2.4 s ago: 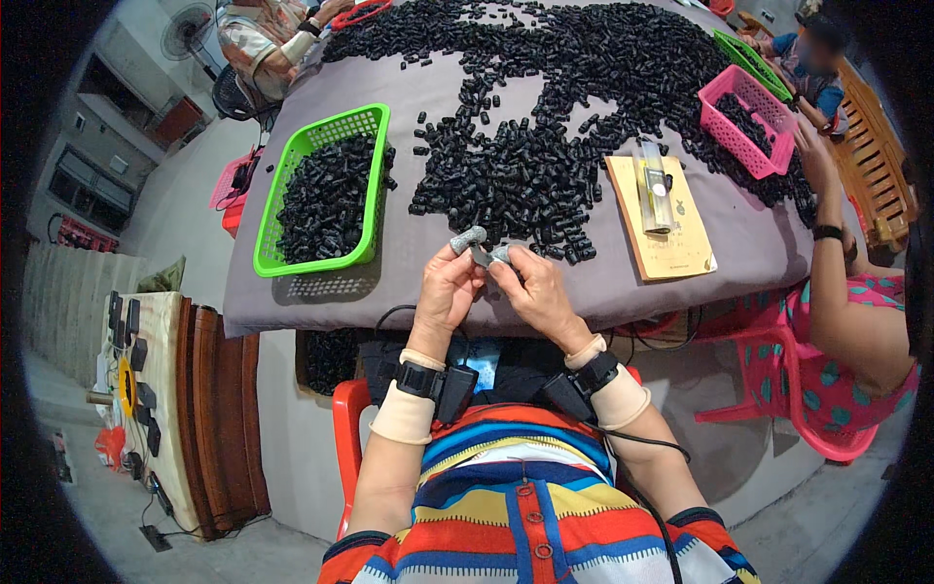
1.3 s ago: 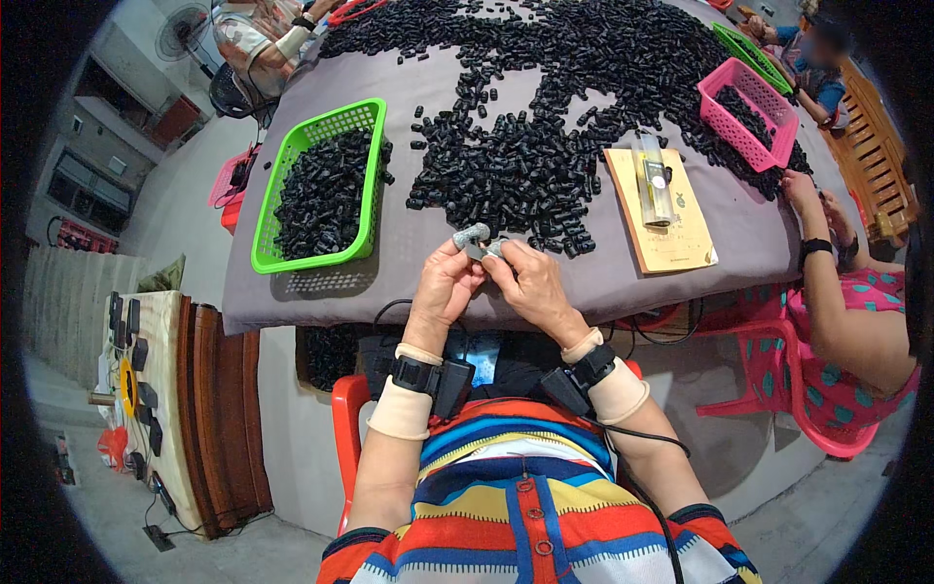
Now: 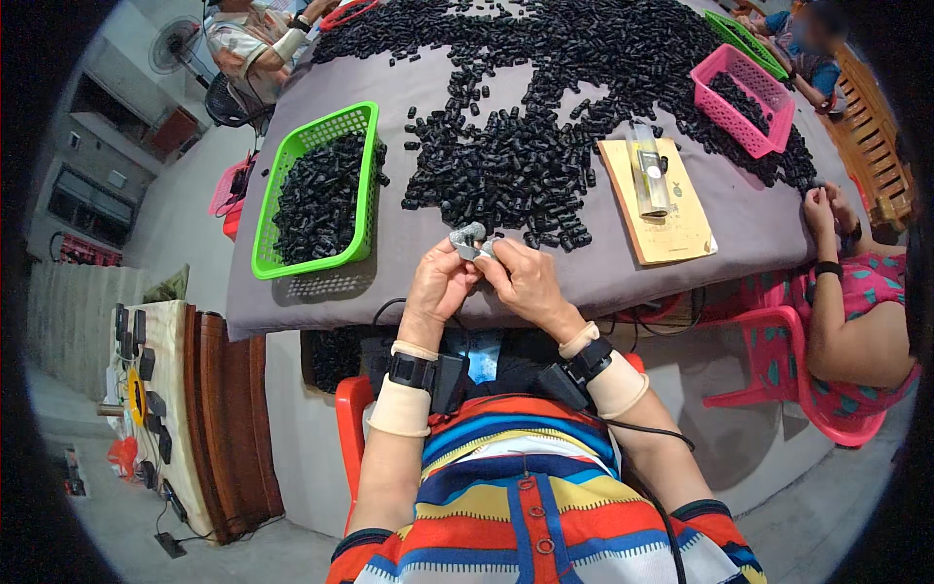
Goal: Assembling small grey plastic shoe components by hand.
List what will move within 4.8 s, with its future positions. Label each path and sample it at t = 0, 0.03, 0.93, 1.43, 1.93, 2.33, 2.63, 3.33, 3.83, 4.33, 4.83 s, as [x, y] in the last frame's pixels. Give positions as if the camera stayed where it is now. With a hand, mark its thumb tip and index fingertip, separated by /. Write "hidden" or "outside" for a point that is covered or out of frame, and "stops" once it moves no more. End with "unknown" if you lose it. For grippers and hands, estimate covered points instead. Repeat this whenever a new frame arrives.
small trimming knife with blue-white handle: [476, 254] [476, 254] [494, 239] [504, 237] [508, 236] [509, 237] [515, 237] [499, 246] [523, 237] [537, 229] [522, 237]
small black plastic component: [476, 242] [476, 242] [478, 245] [484, 246] [494, 247] [497, 248] [488, 249] [478, 246] hidden hidden hidden
left hand: [465, 247]/[475, 229] [465, 247]/[475, 229] [467, 246]/[474, 228] [474, 248]/[478, 235] [485, 243]/[490, 234] [487, 247]/[492, 237] [473, 243]/[479, 229] [463, 240]/[470, 231] [327, 195]/[317, 180] [500, 238]/[491, 234] [487, 248]/[487, 237]
right hand: [482, 260]/[496, 262] [482, 260]/[496, 263] [494, 244]/[505, 252] [496, 245]/[511, 244] [509, 248]/[516, 242] [510, 250]/[517, 242] [509, 247]/[517, 241] [489, 247]/[505, 248] [504, 236]/[517, 244] [516, 227]/[524, 238] [502, 235]/[515, 242]

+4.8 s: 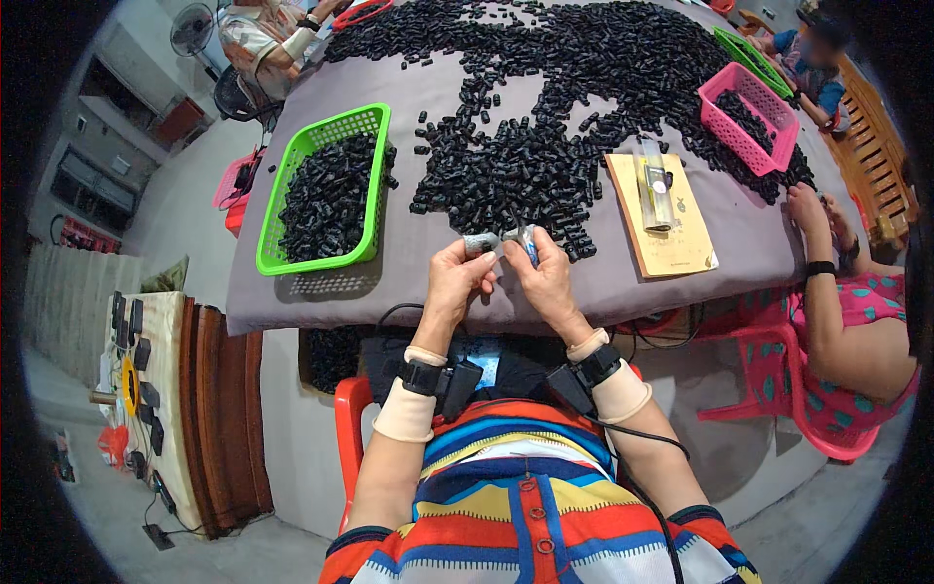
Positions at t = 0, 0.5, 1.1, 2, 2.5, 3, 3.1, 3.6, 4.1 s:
small trimming knife with blue-white handle: [528, 245] [487, 256] [481, 260] [479, 256] [480, 263] [480, 262] [480, 261] [479, 257] [524, 235]
small black plastic component: [496, 253] [481, 249] [479, 249] [479, 250] [475, 248] [476, 248] [476, 248] [479, 250] hidden
left hand: [493, 255]/[493, 243] [469, 248]/[476, 232] [469, 252]/[477, 234] [473, 257]/[481, 241] [471, 252]/[478, 238] [470, 252]/[477, 238] [470, 253]/[477, 239] [472, 256]/[479, 240] [368, 204]/[364, 187]
right hand: [509, 242]/[521, 250] [496, 260]/[507, 265] [489, 266]/[502, 267] [486, 262]/[499, 267] [488, 266]/[501, 270] [489, 264]/[502, 269] [488, 264]/[501, 269] [487, 261]/[498, 265] [520, 234]/[520, 245]

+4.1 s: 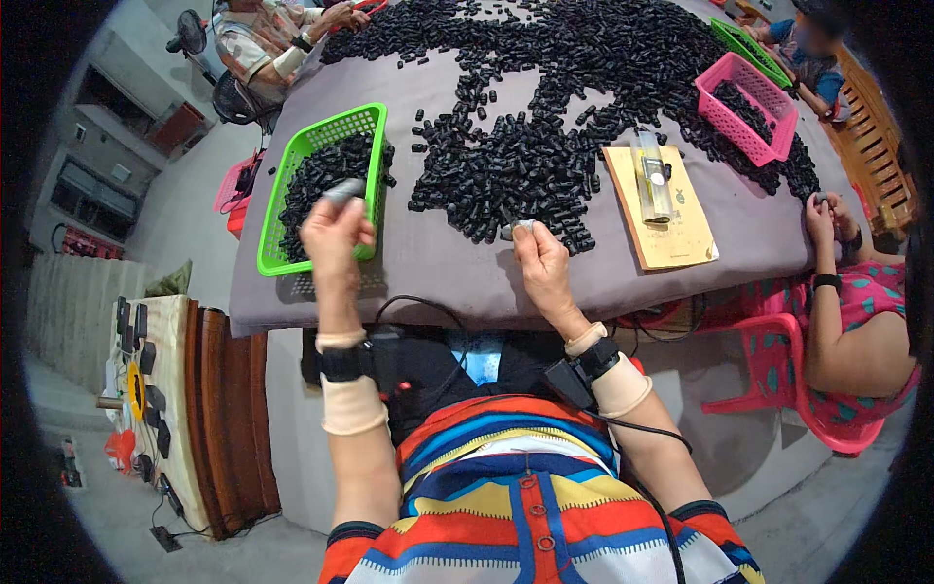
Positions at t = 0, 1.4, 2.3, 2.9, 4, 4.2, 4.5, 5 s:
small trimming knife with blue-white handle: [520, 231] [526, 238] [519, 247] [517, 246] [476, 262] stops
small black plastic component: hidden hidden [491, 252] [485, 251] [471, 249] stops
left hand: [363, 205]/[359, 189] [495, 252]/[487, 240] [489, 248]/[493, 253] [475, 245]/[483, 236] [460, 249]/[467, 236] [462, 254]/[470, 237] stops
right hand: [515, 230]/[516, 241] [507, 237]/[519, 241] [502, 251]/[510, 248] [496, 250]/[509, 253] [486, 263]/[503, 268] [486, 264]/[501, 266] stops

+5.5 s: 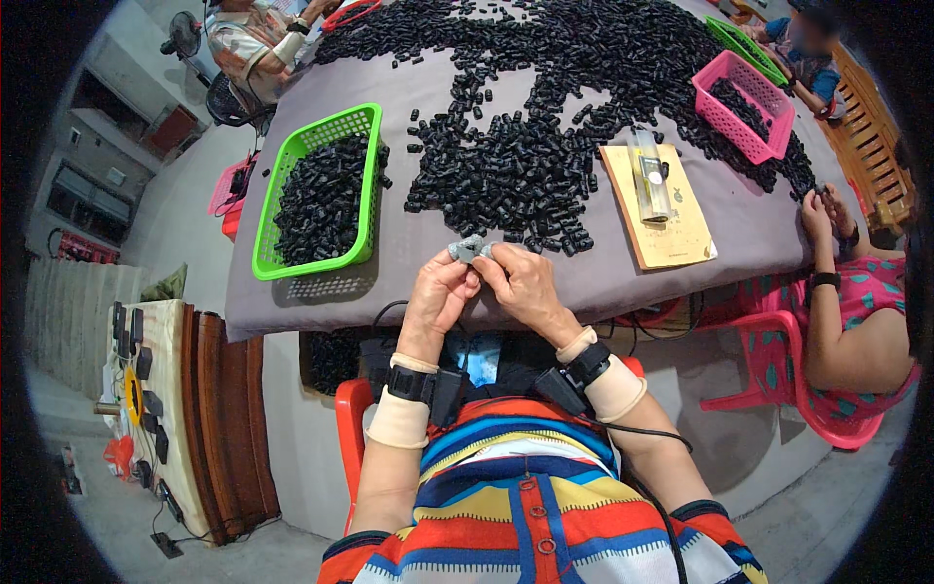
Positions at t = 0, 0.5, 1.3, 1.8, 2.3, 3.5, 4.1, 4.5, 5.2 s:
small trimming knife with blue-white handle: [473, 258] [472, 263] [470, 261] [471, 264] [471, 262] [503, 237] [515, 244] stops
left hand: [465, 262]/[473, 244] [460, 260]/[469, 242] [463, 260]/[472, 243] [460, 260]/[469, 243] [461, 260]/[472, 241] [474, 241]/[471, 231] [478, 255]/[472, 242] [477, 258]/[473, 248] [485, 255]/[483, 243]
right hand: [479, 261]/[493, 268] [481, 265]/[497, 271] [479, 262]/[496, 270] [480, 265]/[498, 273] [479, 263]/[495, 269] [506, 238]/[511, 254] [496, 244]/[513, 247] stops

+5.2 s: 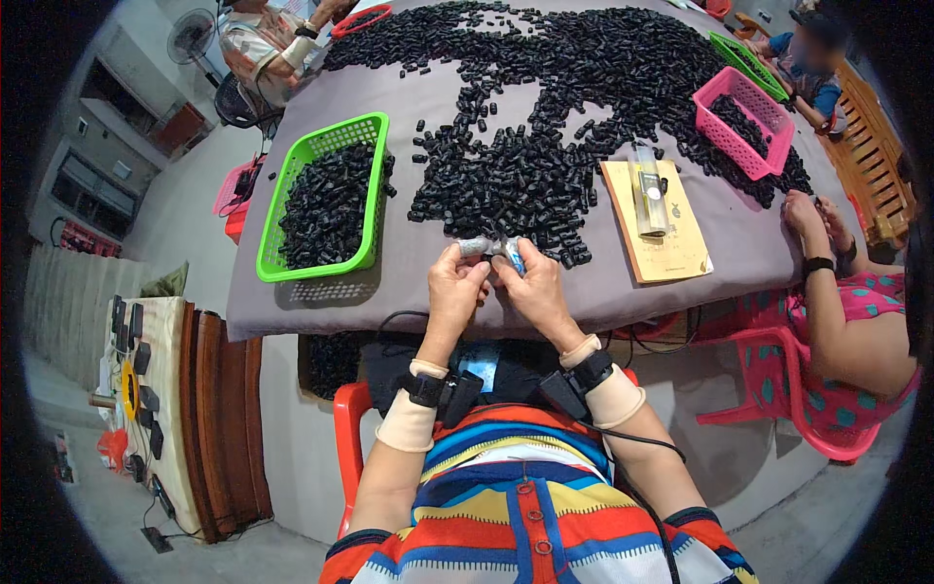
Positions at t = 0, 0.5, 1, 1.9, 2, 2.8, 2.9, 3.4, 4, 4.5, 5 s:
small trimming knife with blue-white handle: [512, 255] [509, 259] [487, 260] [475, 271] [475, 271] [472, 270] [472, 270] [472, 273] [472, 268] [486, 258] [493, 250]
small black plastic component: [489, 254] [489, 250] [472, 257] [469, 257] [469, 258] [469, 256] [470, 257] [470, 259] [470, 258] [472, 260] hidden
left hand: [486, 266]/[484, 254] [476, 254]/[480, 242] [461, 255]/[469, 240] [463, 262]/[469, 248] [463, 262]/[469, 249] [465, 265]/[474, 252] [465, 265]/[474, 252] [465, 264]/[474, 252] [464, 264]/[473, 251] [464, 265]/[471, 250] [346, 207]/[337, 190]
right hand: [497, 260]/[511, 262] [491, 262]/[505, 260] [495, 263]/[505, 272] [482, 273]/[497, 279] [482, 273]/[497, 279] [478, 272]/[493, 279] [479, 273]/[493, 279] [480, 274]/[495, 281] [479, 271]/[494, 278] [491, 261]/[505, 272] [494, 258]/[509, 271]

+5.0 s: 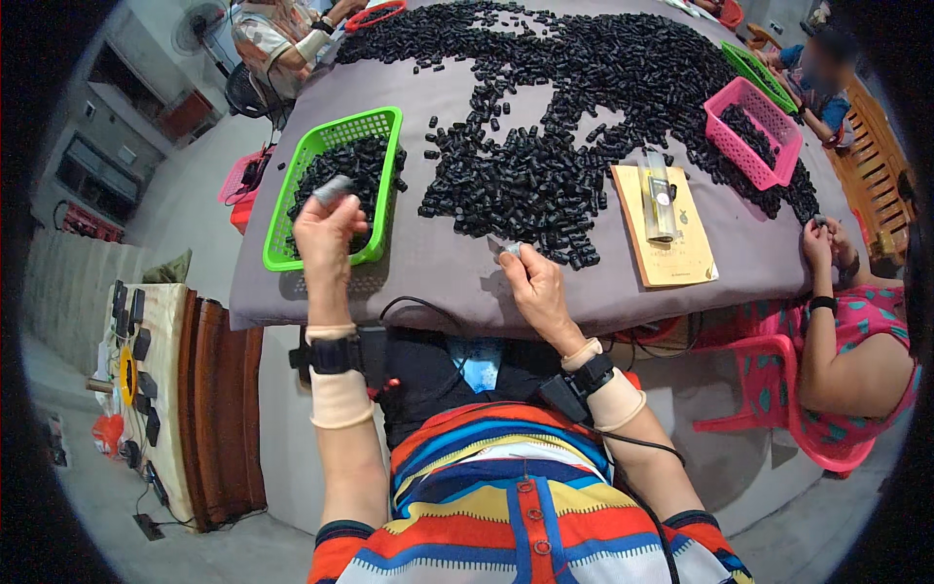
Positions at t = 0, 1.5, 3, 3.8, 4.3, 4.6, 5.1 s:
small trimming knife with blue-white handle: [504, 248] [505, 250] [514, 257] [484, 270] stops
left hand: [358, 199]/[350, 182] [483, 254]/[486, 241] [482, 264]/[489, 248] stops
right hand: [504, 256]/[518, 270] [509, 255]/[516, 268] [500, 262]/[516, 264] [492, 276]/[506, 277] stops

